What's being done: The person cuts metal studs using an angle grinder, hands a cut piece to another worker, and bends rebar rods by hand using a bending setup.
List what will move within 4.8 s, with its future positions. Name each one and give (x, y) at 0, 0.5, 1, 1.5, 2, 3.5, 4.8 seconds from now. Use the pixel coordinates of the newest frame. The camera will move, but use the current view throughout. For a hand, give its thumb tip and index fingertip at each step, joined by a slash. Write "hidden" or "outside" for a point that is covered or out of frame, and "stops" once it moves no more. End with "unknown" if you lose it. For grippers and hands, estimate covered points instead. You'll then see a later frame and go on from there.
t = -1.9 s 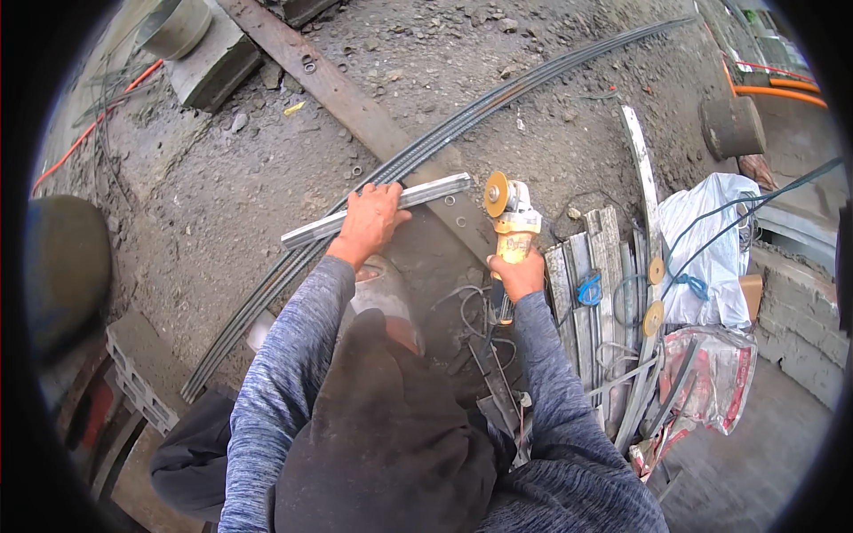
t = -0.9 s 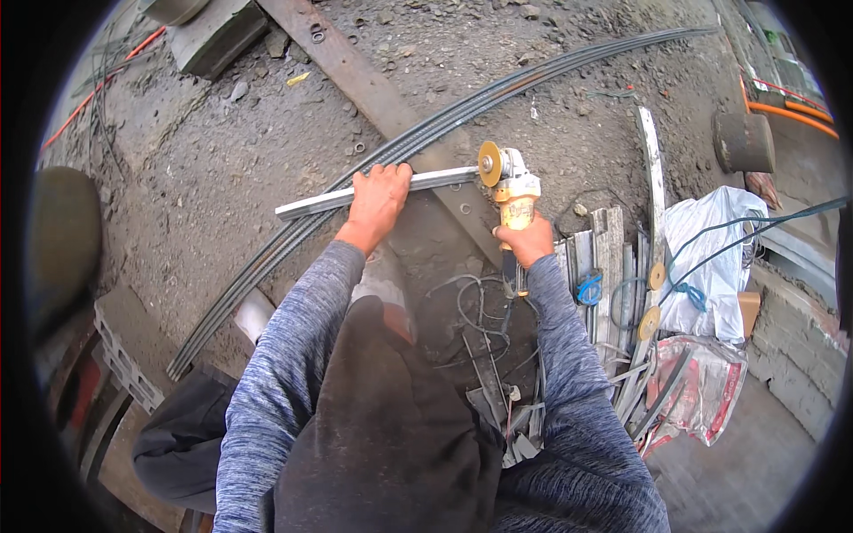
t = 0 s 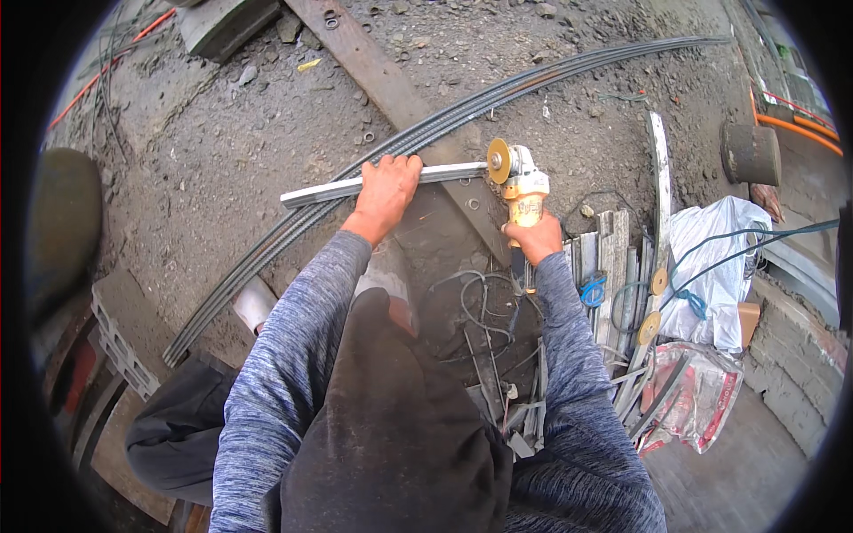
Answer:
short silver metal stud: (384, 180) (383, 180) (384, 183) (386, 181) (384, 180) (394, 199) (395, 199)

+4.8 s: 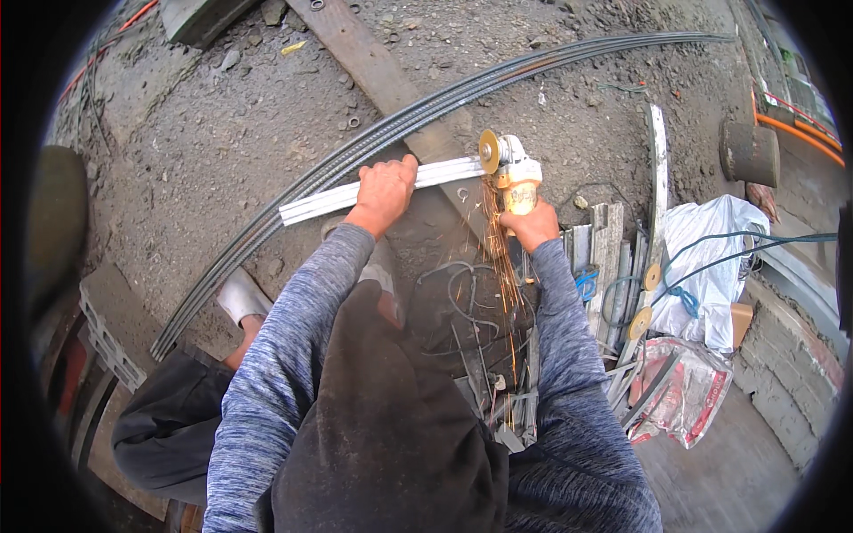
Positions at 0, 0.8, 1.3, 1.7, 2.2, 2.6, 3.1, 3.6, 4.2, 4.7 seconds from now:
yellow angle grinder: (518, 196) (521, 199) (522, 198) (525, 200) (526, 201) (526, 201) (526, 201) (527, 204) (527, 208) (524, 215)
right hand: (501, 217)/(516, 208) (505, 220)/(516, 210) (506, 219)/(517, 211) (505, 220)/(516, 212) (506, 222)/(517, 211) (508, 221)/(517, 212) (508, 223)/(518, 213) (508, 226)/(519, 215) (507, 228)/(522, 215) (506, 234)/(522, 220)

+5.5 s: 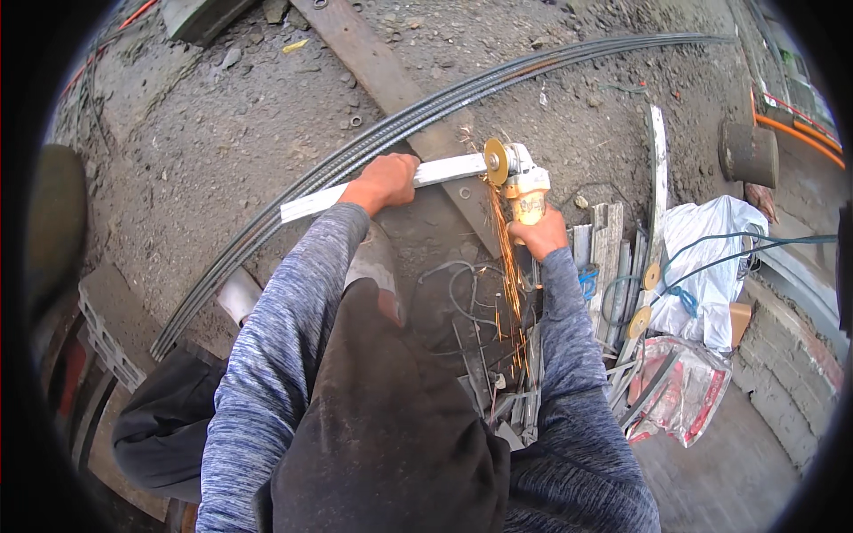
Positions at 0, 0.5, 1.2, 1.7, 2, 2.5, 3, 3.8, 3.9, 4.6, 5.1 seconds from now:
yellow angle grinder: (526, 204) (527, 203) (528, 205) (527, 221) (539, 252) (543, 308) (536, 323) (541, 336) (547, 334) (625, 322) (629, 365)
short silver metal stud: (382, 183) (381, 183) (384, 187) (390, 195) (369, 165) outside hidden hidden hidden hidden hidden
left hand: (402, 183)/(406, 173) (401, 183)/(406, 173) (400, 184)/(405, 176) (388, 205)/(387, 191) (381, 180)/(352, 170) unknown
right hand: (509, 224)/(524, 213) (509, 224)/(523, 213) (509, 226)/(523, 215) (503, 239)/(514, 228) (513, 271)/(521, 256) (517, 320)/(527, 308) (512, 335)/(523, 322) (518, 346)/(523, 338) (521, 342)/(526, 334) (632, 321)/(616, 302) (631, 340)/(623, 315)

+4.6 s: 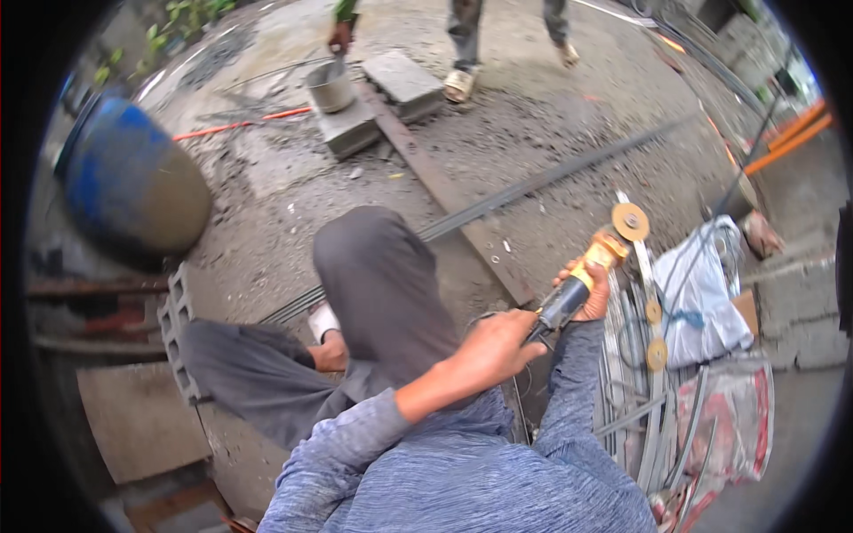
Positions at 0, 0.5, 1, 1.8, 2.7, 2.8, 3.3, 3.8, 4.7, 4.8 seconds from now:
yellow angle grinder: (588, 270) (587, 271) (566, 271) (494, 238) (491, 232) (491, 231) (491, 231) (498, 235) stops
left hand: (537, 348)/(530, 319) (519, 331)/(510, 322) (368, 272)/(376, 257) (370, 287)/(360, 272) stops
right hand: (588, 263)/(578, 262) (583, 260)/(578, 258) (554, 271)/(555, 271) (486, 253)/(497, 248) (484, 247)/(497, 241) (484, 247)/(497, 241) (484, 247)/(495, 241) (490, 255)/(501, 244) (497, 255)/(505, 248) (492, 257)/(501, 253)

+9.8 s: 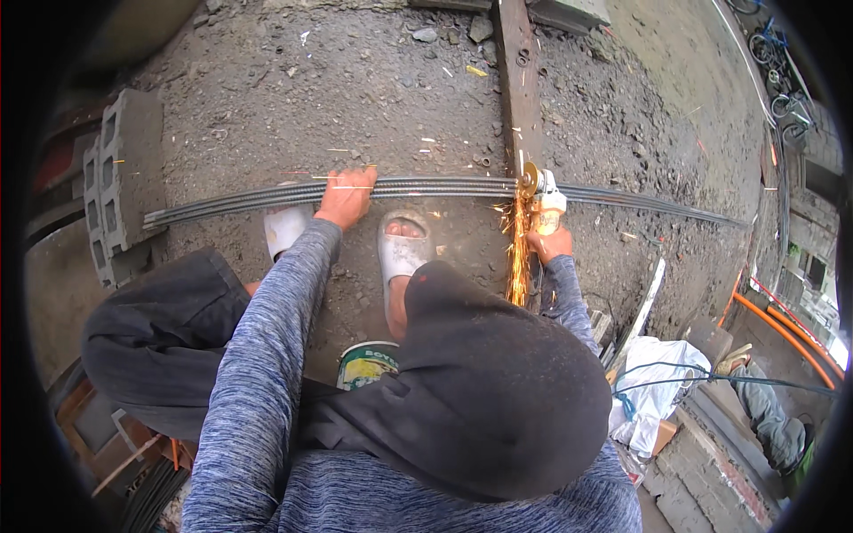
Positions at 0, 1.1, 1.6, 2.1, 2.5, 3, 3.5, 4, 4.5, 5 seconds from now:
yellow angle grinder: (545, 220) (544, 237) (543, 235) (544, 230) (545, 238) (545, 242) (545, 234) (545, 232) (546, 227) (546, 223)
right hand: (529, 233)/(538, 231) (526, 252)/(540, 247) (525, 250)/(539, 246) (529, 244)/(539, 241) (526, 252)/(541, 246) (526, 253)/(540, 247) (528, 245)/(539, 241) (529, 244)/(537, 242) (530, 238)/(539, 235) (528, 235)/(539, 232)

